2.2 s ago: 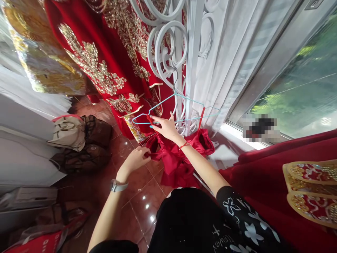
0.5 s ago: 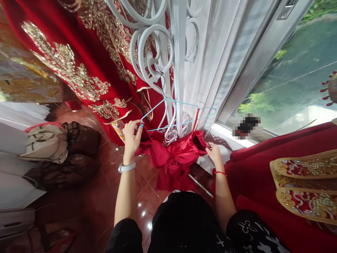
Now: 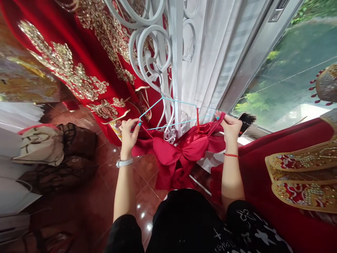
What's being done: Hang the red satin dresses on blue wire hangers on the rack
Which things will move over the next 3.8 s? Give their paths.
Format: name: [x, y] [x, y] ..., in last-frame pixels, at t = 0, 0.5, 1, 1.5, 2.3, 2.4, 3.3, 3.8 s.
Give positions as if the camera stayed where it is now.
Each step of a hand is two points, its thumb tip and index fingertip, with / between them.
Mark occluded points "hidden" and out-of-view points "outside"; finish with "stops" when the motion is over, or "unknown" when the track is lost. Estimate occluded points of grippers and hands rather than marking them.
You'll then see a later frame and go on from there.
red satin dress: [177, 155] [176, 155] [172, 154] [166, 157] [177, 150] [179, 150] [171, 146] [172, 153]
blue wire hanger: [171, 114] [169, 113] [166, 114] [167, 114] [164, 111] [165, 111] [162, 114] [160, 113]
left hand: [141, 123]/[141, 122] [143, 125]/[144, 124] [139, 144]/[134, 138] [140, 129]/[140, 122] [186, 127]/[186, 115] [199, 123]/[197, 110] [193, 112]/[191, 110] [196, 149]/[189, 134]
right hand: [217, 117]/[218, 114] [203, 112]/[200, 109] [150, 130]/[145, 122] [144, 133]/[142, 133] [208, 131]/[206, 130] [208, 131]/[207, 130] [199, 121]/[197, 111] [199, 143]/[197, 130]

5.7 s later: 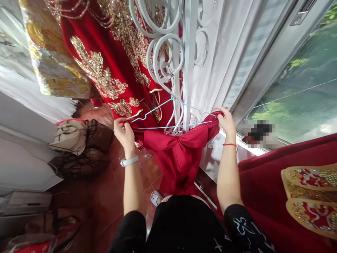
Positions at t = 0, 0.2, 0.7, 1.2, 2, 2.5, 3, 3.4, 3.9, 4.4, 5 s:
red satin dress: [177, 152] [179, 158] [181, 167] [184, 168] [172, 179] [165, 167] [183, 171] [180, 163] [177, 159] [176, 158] [185, 158]
blue wire hanger: [173, 115] [177, 115] [175, 114] [175, 114] [175, 114] [175, 114] [175, 114] [180, 112] [180, 111] [178, 112] [179, 115]
left hand: [125, 125]/[126, 118] [133, 134]/[134, 127] [146, 139]/[148, 133] [147, 151]/[149, 148] [145, 159]/[147, 161] [185, 153]/[183, 144] [160, 150]/[155, 144] [136, 145]/[118, 137] [149, 121]/[144, 108] [148, 122]/[143, 105] [154, 124]/[151, 128]

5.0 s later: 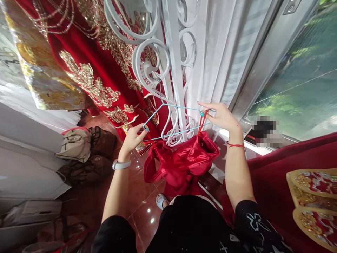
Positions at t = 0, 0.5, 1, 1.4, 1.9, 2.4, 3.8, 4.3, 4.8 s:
red satin dress: [181, 163] [181, 165] [182, 161] [179, 165] [179, 163] [176, 163] [181, 162] [176, 157] [173, 158]
left hand: [147, 131]/[146, 134] [145, 132]/[145, 130] [149, 179]/[146, 179] [131, 160]/[128, 159] [139, 134]/[133, 122] [144, 140]/[138, 127] [145, 129]/[147, 129] [143, 152]/[138, 146] [127, 144]/[125, 151]
right hand: [204, 115]/[196, 105] [201, 119]/[191, 105] [151, 142]/[145, 135] [154, 145]/[148, 142] [155, 147]/[148, 143] [201, 143]/[200, 139] [204, 119]/[201, 115] [154, 136]/[150, 129] [149, 138]/[149, 137]

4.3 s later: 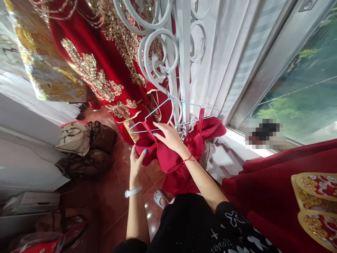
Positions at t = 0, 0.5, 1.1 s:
left hand: [145, 148]/[140, 143] [130, 140]/[127, 147] [138, 121]/[139, 124]
right hand: [156, 133]/[153, 125] [152, 135]/[151, 134] [152, 136]/[150, 134]

